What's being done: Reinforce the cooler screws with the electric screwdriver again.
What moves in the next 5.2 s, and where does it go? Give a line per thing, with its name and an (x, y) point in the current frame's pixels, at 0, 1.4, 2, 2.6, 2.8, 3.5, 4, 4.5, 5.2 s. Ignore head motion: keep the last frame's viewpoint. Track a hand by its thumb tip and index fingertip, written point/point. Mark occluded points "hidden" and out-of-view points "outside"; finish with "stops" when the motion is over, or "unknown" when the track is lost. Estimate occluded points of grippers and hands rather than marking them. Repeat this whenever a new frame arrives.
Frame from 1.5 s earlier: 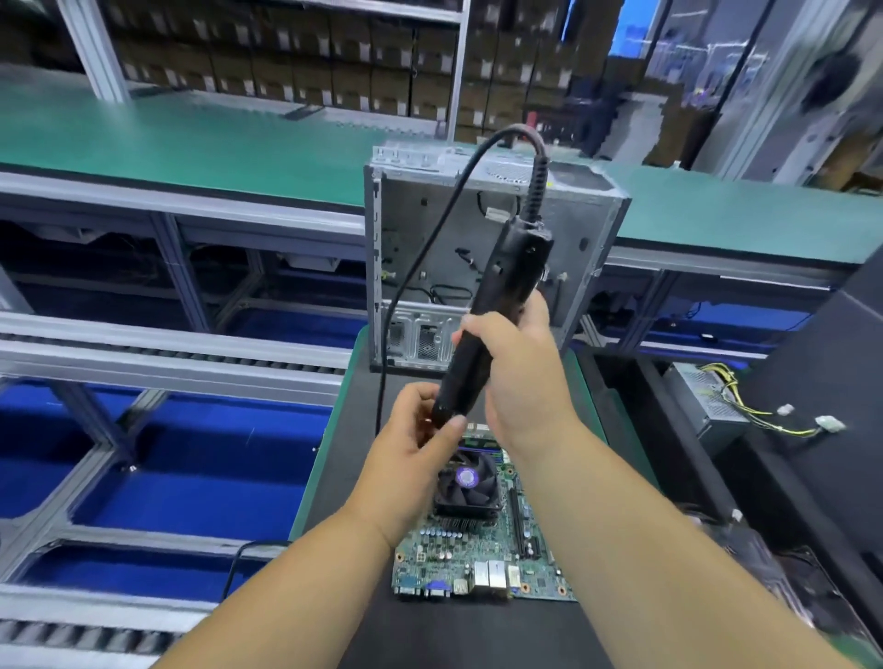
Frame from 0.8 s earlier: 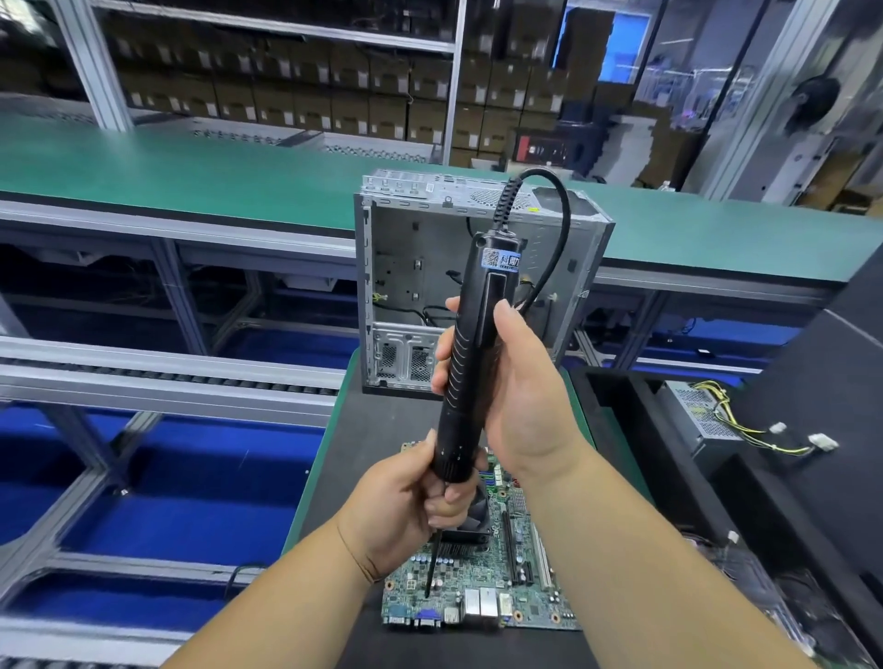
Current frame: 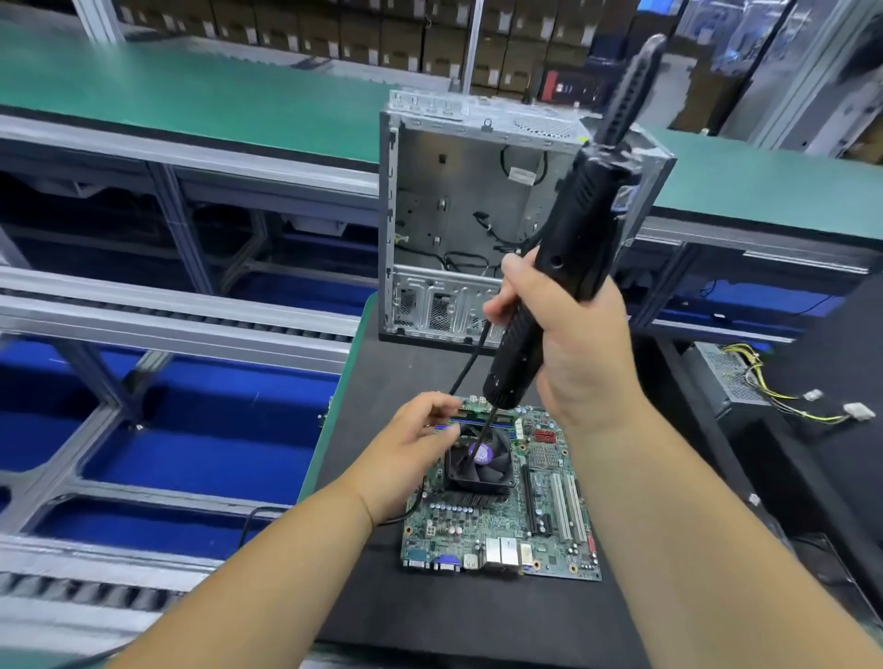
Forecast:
black corded electric screwdriver: (563, 276) (525, 267) (505, 285) (510, 278) (503, 282) (491, 264) (498, 266) (478, 266) (492, 267)
left hand: (460, 428)/(468, 407) (467, 484)/(455, 415) (468, 484)/(459, 418) (467, 484)/(459, 418) (467, 483)/(460, 418) (465, 475)/(459, 415) (466, 479)/(457, 416) stops
right hand: (506, 262)/(519, 268) (478, 284)/(506, 255) (485, 270)/(485, 261) (486, 267)/(487, 265) (481, 265)/(476, 264) (483, 225)/(465, 253) (508, 227)/(469, 262) (485, 233)/(444, 263) (511, 237)/(467, 270)

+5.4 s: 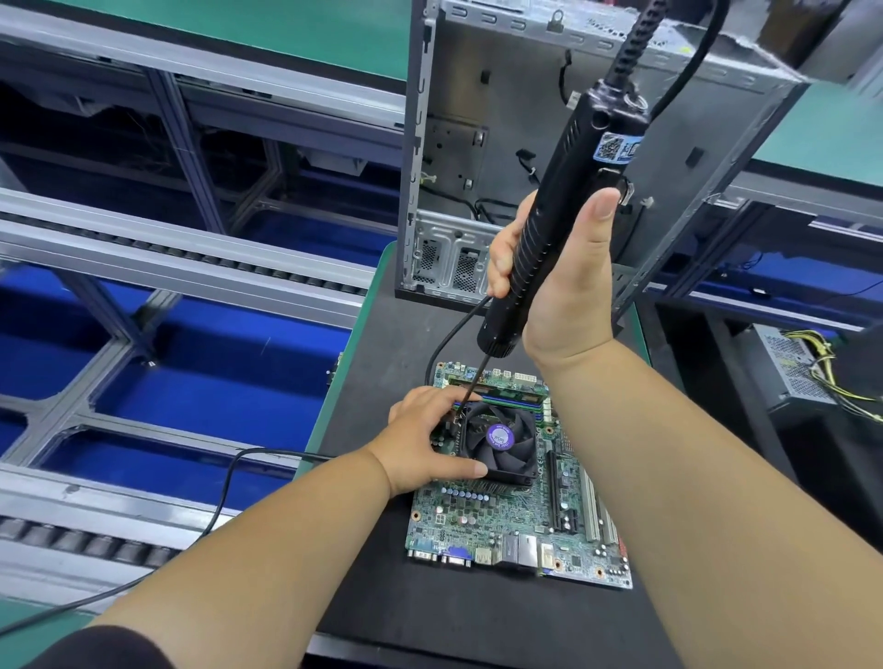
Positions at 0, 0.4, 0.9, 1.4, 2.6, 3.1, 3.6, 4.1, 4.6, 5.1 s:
black corded electric screwdriver: (557, 221) (518, 218) (532, 233) (669, 221) (767, 325) (766, 345) (769, 334) (716, 325) (746, 321) (726, 324)
left hand: (483, 467)/(472, 394) (484, 468)/(476, 394) (486, 466)/(480, 395) (493, 469)/(488, 395) (542, 498)/(539, 392) (533, 503)/(541, 397) (543, 497)/(542, 397) (533, 465)/(536, 400) stops
right hand: (601, 171)/(513, 223) (546, 172)/(471, 215) (515, 200)/(479, 224) (663, 165)/(597, 203) (834, 273)/(686, 302) (826, 304)/(675, 325) (815, 296)/(677, 320) (836, 296)/(632, 304) (870, 303)/(658, 303) (815, 299)/(650, 307)

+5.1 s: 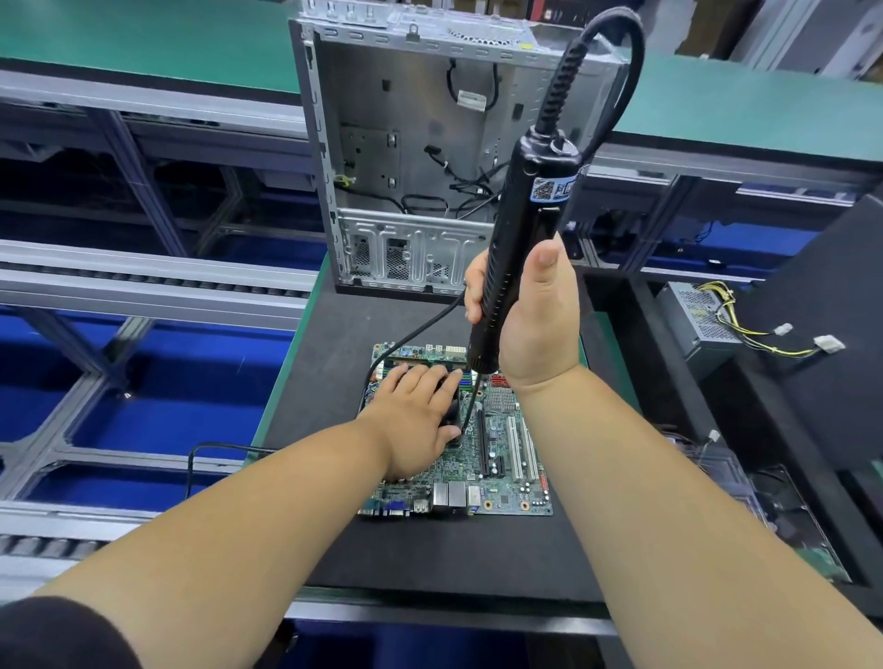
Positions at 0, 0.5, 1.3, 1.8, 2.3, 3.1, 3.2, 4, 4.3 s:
black corded electric screwdriver: (517, 251) (525, 256) (536, 257) (588, 211) (528, 185) (418, 240) (419, 240) (353, 235) (337, 244)
left hand: (456, 419)/(455, 364) (456, 419)/(455, 365) (458, 421)/(454, 364) (463, 426)/(459, 361) (414, 443)/(412, 353) (385, 434)/(382, 420) (388, 432)/(382, 423) (387, 441)/(377, 437) (382, 437)/(377, 436)
right hand: (539, 217)/(483, 251) (562, 231)/(486, 258) (515, 239)/(495, 259) (524, 192)/(530, 217) (465, 173)/(479, 201) (364, 220)/(388, 252) (365, 220)/(389, 252) (352, 200)/(335, 248) (322, 214)/(314, 253)

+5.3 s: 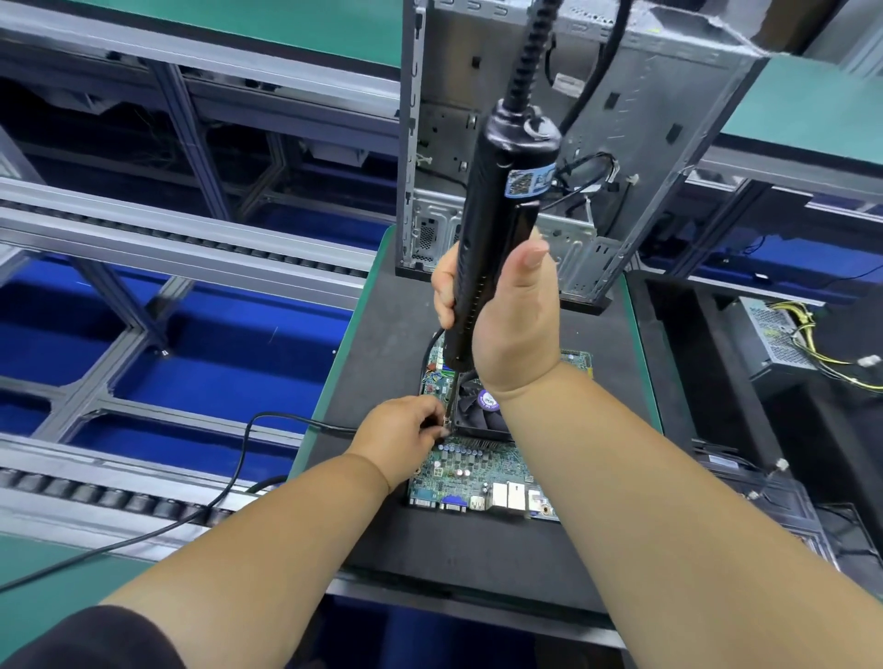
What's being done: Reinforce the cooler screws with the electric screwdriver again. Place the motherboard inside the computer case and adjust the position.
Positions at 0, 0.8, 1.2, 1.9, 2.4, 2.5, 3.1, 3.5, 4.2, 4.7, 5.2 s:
black corded electric screwdriver: (493, 237) (561, 226) (604, 195) (667, 146) hidden hidden outside outside outside hidden hidden
left hand: (443, 426)/(438, 420) (447, 419)/(438, 418) (444, 417)/(441, 410) (395, 457)/(388, 473) (156, 651)/outside outside outside outside outside (421, 465)/(431, 447) (474, 450)/(446, 356)
right hand: (530, 213)/(441, 245) (485, 224)/(501, 244) (522, 193)/(534, 219) (465, 167)/(471, 186) outside unknown

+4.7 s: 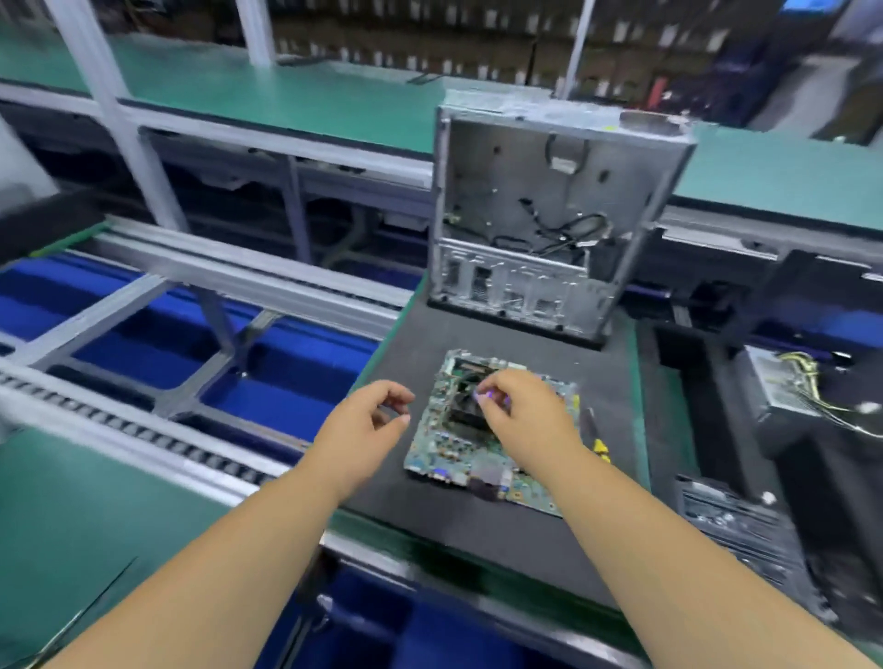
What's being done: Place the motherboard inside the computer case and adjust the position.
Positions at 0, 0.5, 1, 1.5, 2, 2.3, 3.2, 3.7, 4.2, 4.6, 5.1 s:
green motherboard with cooler fan: (490, 435) (497, 435) (501, 438) (498, 438) (499, 454) (495, 456) (519, 474) (536, 501) (547, 478) stops
yellow-handled screwdriver: (600, 447) (600, 447) (600, 447) (608, 473) (651, 531) (646, 510) hidden hidden (648, 506) stops
left hand: (405, 418)/(413, 402) (460, 433)/(447, 359) (461, 421)/(471, 362) (491, 431)/(504, 370) (497, 451)/(507, 389) (494, 458)/(508, 392) (517, 459)/(523, 401) (534, 475)/(533, 424) (487, 283)/(479, 264) (458, 242)/(418, 217) (454, 248)/(431, 210)
right hand: (482, 397)/(476, 397) (490, 429)/(515, 370) (484, 424)/(493, 372) (596, 457)/(614, 448) (656, 501)/(659, 498) (646, 466)/(655, 464) (517, 457)/(514, 409) (531, 485)/(534, 429) (602, 299)/(619, 293) (610, 253)/(633, 251) (621, 259)/(628, 251)

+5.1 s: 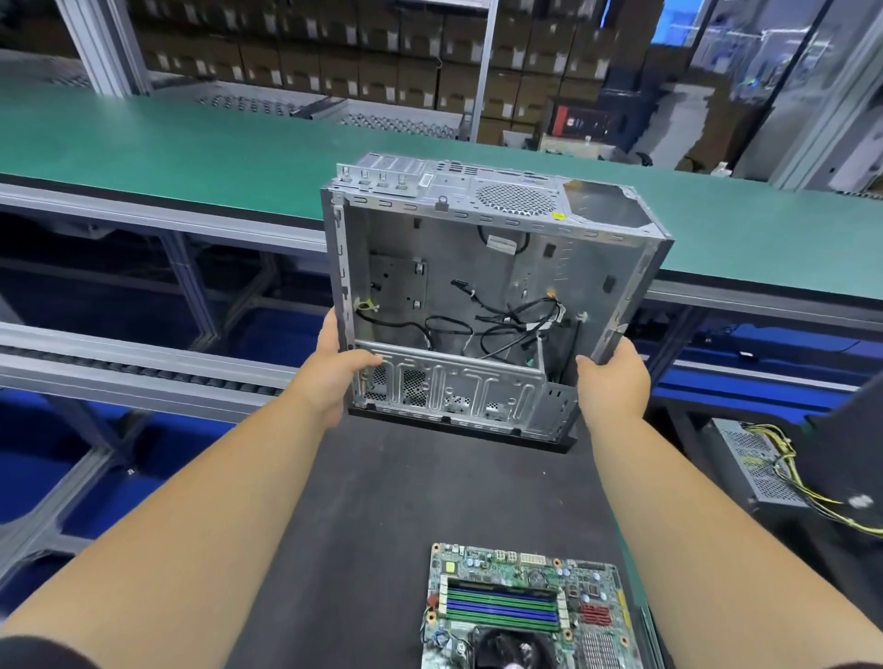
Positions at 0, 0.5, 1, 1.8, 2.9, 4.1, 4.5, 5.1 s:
open metal computer case: (483, 303) (462, 262) (510, 316) (500, 345) (506, 351) (543, 298) (486, 344) (487, 330)
left hand: (379, 361)/(342, 307) (389, 384)/(342, 355) (465, 460)/(465, 445) (420, 450)/(424, 446) (374, 397)/(348, 344) (484, 450)/(481, 428) (495, 476)/(490, 469) (453, 460)/(460, 450)
right hand: (587, 357)/(593, 347) (604, 260)/(605, 207) (555, 238)/(526, 186) (514, 273)/(479, 226) (619, 382)/(659, 367) (542, 204)/(544, 134) (463, 275)/(435, 212) (472, 232)/(451, 180)

